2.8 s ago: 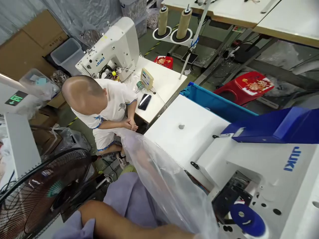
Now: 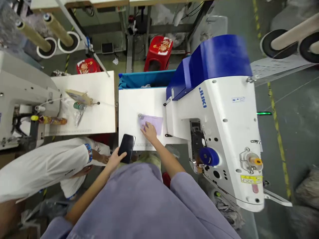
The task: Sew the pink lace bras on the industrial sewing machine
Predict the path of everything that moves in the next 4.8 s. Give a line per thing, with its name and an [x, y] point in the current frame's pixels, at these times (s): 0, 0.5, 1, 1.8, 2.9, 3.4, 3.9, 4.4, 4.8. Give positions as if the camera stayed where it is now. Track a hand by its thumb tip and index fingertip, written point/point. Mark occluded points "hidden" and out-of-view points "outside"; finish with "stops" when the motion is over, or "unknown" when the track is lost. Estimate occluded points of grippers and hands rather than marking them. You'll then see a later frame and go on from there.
black smartphone: [127, 148] [136, 164] [153, 158] [149, 156] [159, 164] [163, 169] [161, 159] [156, 165] [136, 179]
purple paper slip: [151, 124] [141, 145] [141, 145] [141, 145] [141, 145] [141, 145] [141, 145] [146, 140] [144, 137]
left hand: [127, 154]/[125, 151] [133, 161]/[134, 156] [146, 149]/[146, 142] [146, 146]/[154, 142] [146, 150]/[155, 144] [149, 153]/[156, 146] [152, 151]/[161, 146] [142, 146]/[144, 140] [143, 142]/[143, 137]
right hand: [143, 130]/[144, 126] [145, 151]/[143, 141] [161, 148]/[161, 141] [160, 151]/[158, 139] [158, 153]/[160, 141] [160, 142]/[162, 132] [169, 154]/[162, 146] [171, 156]/[161, 152] [158, 162]/[144, 159]

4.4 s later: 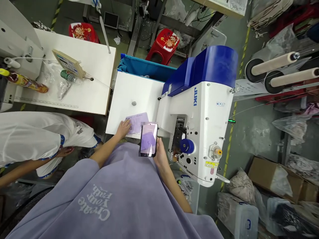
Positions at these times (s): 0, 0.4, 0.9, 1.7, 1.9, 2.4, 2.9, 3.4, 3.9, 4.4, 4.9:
black smartphone: [149, 140] [136, 145] [134, 146] [133, 144] [135, 141] [137, 137] [139, 138] [139, 137] [139, 137] [143, 138] [143, 139]
purple paper slip: [137, 123] [137, 119] [134, 115] stops
left hand: [130, 129]/[133, 125] [133, 125]/[133, 121] [129, 125]/[129, 118] [129, 122]/[126, 116] [122, 121]/[126, 118] [134, 148]/[136, 127] [133, 140]/[138, 130] [127, 129]/[138, 124] [128, 130]/[141, 128] [134, 133]/[143, 128] [132, 134]/[143, 129]
right hand: [160, 137]/[151, 134] [150, 138]/[136, 136] [150, 140]/[136, 137] [142, 141]/[135, 138] [144, 139]/[137, 135] [150, 135]/[140, 132] [151, 137]/[141, 131] [140, 155]/[146, 127] [145, 149]/[145, 129] [144, 140]/[149, 123] [151, 132]/[150, 126]

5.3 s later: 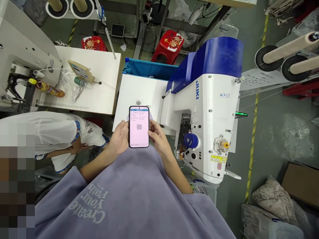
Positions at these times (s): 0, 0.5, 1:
right hand: [147, 130]/[146, 119] [140, 143]/[144, 120] [137, 143]/[144, 120]

